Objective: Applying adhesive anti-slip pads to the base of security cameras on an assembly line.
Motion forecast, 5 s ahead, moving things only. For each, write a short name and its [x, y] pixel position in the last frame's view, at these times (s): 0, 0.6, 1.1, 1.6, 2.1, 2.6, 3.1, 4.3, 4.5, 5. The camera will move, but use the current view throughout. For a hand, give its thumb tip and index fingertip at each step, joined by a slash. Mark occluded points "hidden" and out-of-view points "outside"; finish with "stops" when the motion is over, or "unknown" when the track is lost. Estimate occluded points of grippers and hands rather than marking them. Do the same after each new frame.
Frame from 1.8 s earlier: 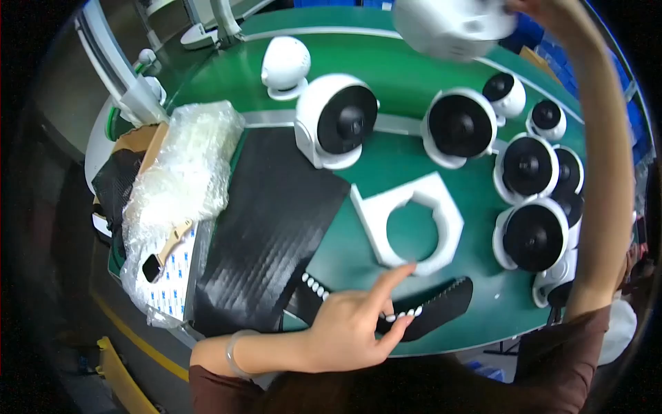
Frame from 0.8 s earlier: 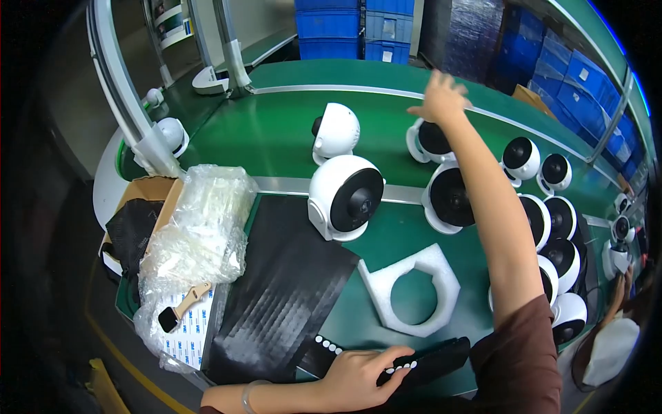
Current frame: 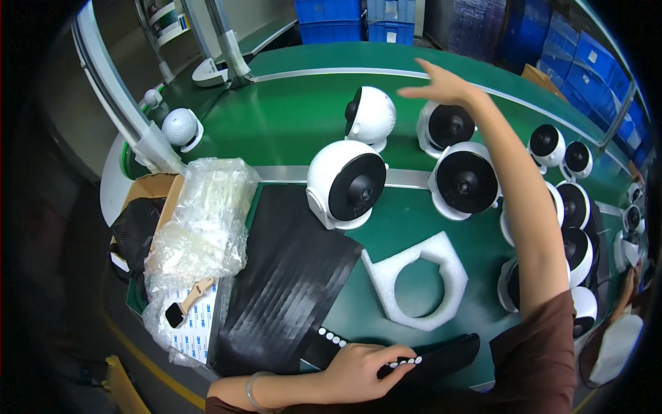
white security camera with black face: [370, 117] [436, 76] [456, 274] [431, 293] [431, 293] [431, 293] [431, 293] [445, 311] stops
black sheet of adhesive pads: [398, 365] [406, 354] [414, 374] [409, 365] [388, 387] [399, 378] outside [413, 391] [408, 393] [415, 406]
left hand: [411, 367]/[411, 358] [401, 357]/[402, 346] [410, 380]/[408, 365] [401, 367]/[398, 356] [396, 395]/[355, 387] [407, 368]/[400, 361] outside [444, 384]/[444, 375] [442, 381]/[444, 368] [437, 394]/[438, 391]
right hand: [402, 104]/[419, 64] [435, 86]/[470, 39] [490, 211]/[466, 216] [477, 274]/[480, 247] [456, 369]/[460, 357] [451, 369]/[462, 360] [484, 404]/[490, 396] [457, 310]/[454, 281] [479, 360]/[489, 344] [456, 391]/[462, 384]

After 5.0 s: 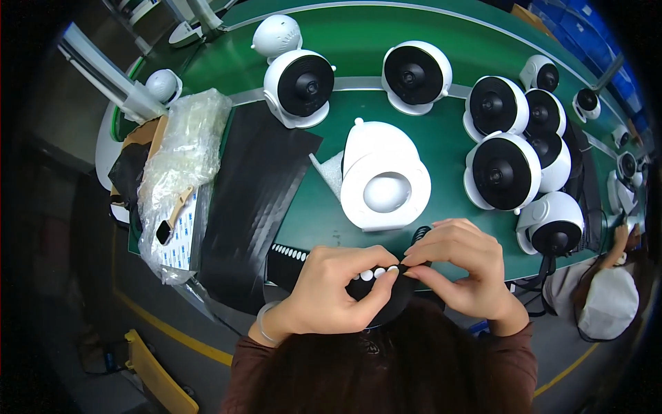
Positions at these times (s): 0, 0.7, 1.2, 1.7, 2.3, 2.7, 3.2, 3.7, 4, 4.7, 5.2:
black sheet of adhesive pads: [367, 286] [370, 281] [359, 270] [357, 271] [350, 280] [353, 288] [349, 283] [348, 272] [347, 270] [345, 281] [351, 285]
small round black pad: hidden [438, 267] [416, 214] stops
left hand: [391, 274]/[391, 269] [388, 271]/[386, 266] [380, 256]/[355, 216] [382, 256]/[359, 218] [364, 268]/[366, 263] [364, 275]/[366, 269] [364, 270]/[366, 256] [366, 259]/[348, 211] [364, 256]/[348, 208] [365, 272]/[363, 262] [371, 277]/[376, 269]
right hand: [413, 273]/[415, 260] [433, 268]/[440, 264] [426, 214]/[427, 208] [424, 212]/[428, 207] [442, 233]/[443, 213] [391, 284]/[390, 267] [393, 276]/[393, 268] [437, 177]/[439, 173] [434, 179]/[438, 173] [461, 211]/[457, 192] [399, 278]/[402, 268]

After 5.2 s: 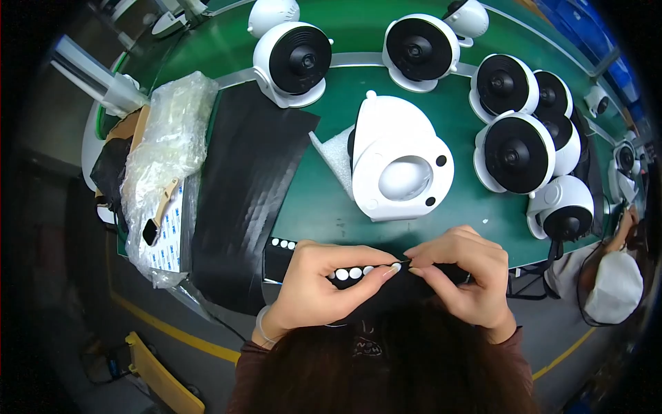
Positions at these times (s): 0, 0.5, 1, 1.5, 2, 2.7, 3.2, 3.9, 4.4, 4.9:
black sheet of adhesive pads: [362, 282] [357, 278] [363, 281] [355, 270] [356, 279] [367, 280] [359, 284] [348, 270] stops
small round black pad: hidden hidden hidden hidden hidden hidden [395, 257] [396, 168] [394, 168] [403, 164]
left hand: [385, 272]/[389, 262] [382, 264]/[384, 254] [387, 269]/[387, 260] [366, 251]/[367, 231] [375, 264]/[382, 252] [363, 256]/[370, 244] [379, 262]/[387, 256] [377, 252]/[351, 178] [373, 254]/[358, 190] [364, 263]/[361, 220]
right hand: [416, 271]/[420, 261] [415, 262]/[417, 256] [413, 261]/[418, 250] [417, 254]/[418, 235] [408, 265]/[410, 252] [400, 257]/[405, 253] [406, 263]/[414, 259] [408, 165]/[409, 157] [401, 165]/[402, 157] [454, 133]/[459, 87]

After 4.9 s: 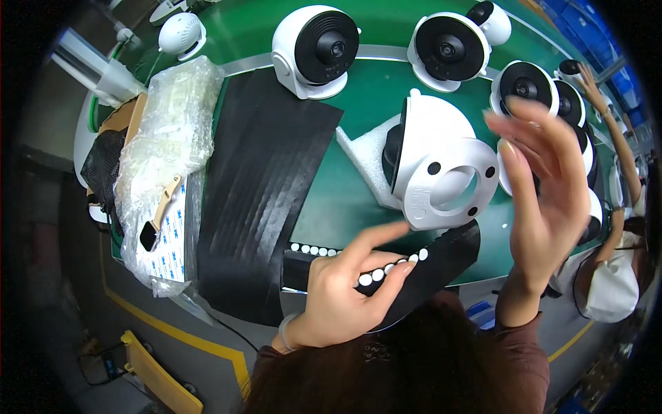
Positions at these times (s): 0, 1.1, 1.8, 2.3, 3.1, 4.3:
white security camera with black face: [440, 160] [440, 160] [440, 160] [440, 160] [440, 160] [421, 18]
black sheet of adhesive pads: [383, 282] [383, 288] [385, 278] [384, 274] [392, 271] [386, 252]
small round black pad: hidden [425, 264] [422, 221] [425, 215] [431, 215] hidden
left hand: [399, 269]/[399, 224] [405, 270]/[408, 263] [406, 260]/[405, 211] [409, 259]/[409, 210] [414, 255]/[414, 217] [368, 237]/[381, 224]
right hand: [508, 145]/[518, 102] [442, 267]/[447, 257] [443, 224]/[446, 219] [435, 219]/[444, 209] [477, 196]/[472, 144] [439, 49]/[435, 50]

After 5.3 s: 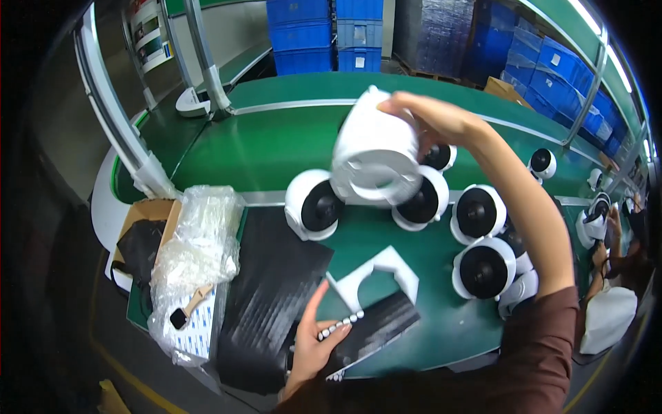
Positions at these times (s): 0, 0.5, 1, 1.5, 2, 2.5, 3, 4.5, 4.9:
white security camera with black face: [439, 155] [439, 155] [427, 147] [488, 191] stops
white security camera with black face: [376, 150] [387, 291] [387, 291] [387, 291] [375, 280] stops
black sheet of adhesive pads: [357, 333] [358, 359] [358, 357] [354, 362] [348, 346] [372, 370] [376, 364] [367, 369] [371, 371]
left hand: [349, 325]/[321, 284] [371, 340]/[346, 301] [373, 346]/[343, 300] [371, 350]/[338, 306] [360, 328]/[333, 294] [374, 357]/[382, 351] [393, 353]/[390, 350] [387, 360]/[387, 359] [392, 361]/[393, 357]
right hand: [379, 105]/[381, 117] [419, 140]/[439, 137] [444, 143]/[433, 126] [437, 268]/[436, 232] [384, 259]/[392, 254] [418, 359]/[411, 345] [415, 346]/[410, 340] [405, 352]/[405, 346] [411, 353]/[414, 347]

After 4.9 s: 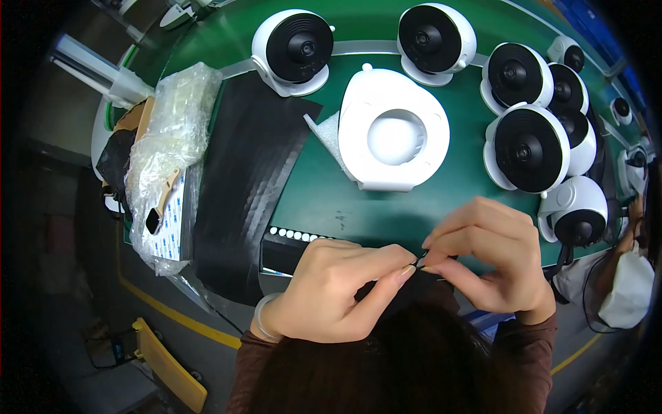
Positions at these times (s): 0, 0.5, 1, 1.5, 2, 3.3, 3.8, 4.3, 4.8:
black sheet of adhesive pads: [367, 284] [344, 253] [344, 252] [342, 265] [368, 275] [348, 254] [347, 252] stops
small round black pad: [420, 264] [378, 172] [378, 173] [365, 174] stops
left hand: [401, 271]/[404, 265] [370, 234]/[353, 169] [374, 236]/[361, 172] [368, 255]/[364, 219] [399, 258]/[402, 250] [371, 238]/[357, 183] [372, 234]/[359, 182] stops
right hand: [433, 264]/[440, 255] [389, 169]/[393, 162] [387, 171]/[391, 169] [448, 185]/[446, 155] [434, 256]/[433, 245] [439, 174]/[442, 168] [441, 179]/[445, 171] [440, 176]/[444, 169] [435, 176]/[455, 166]

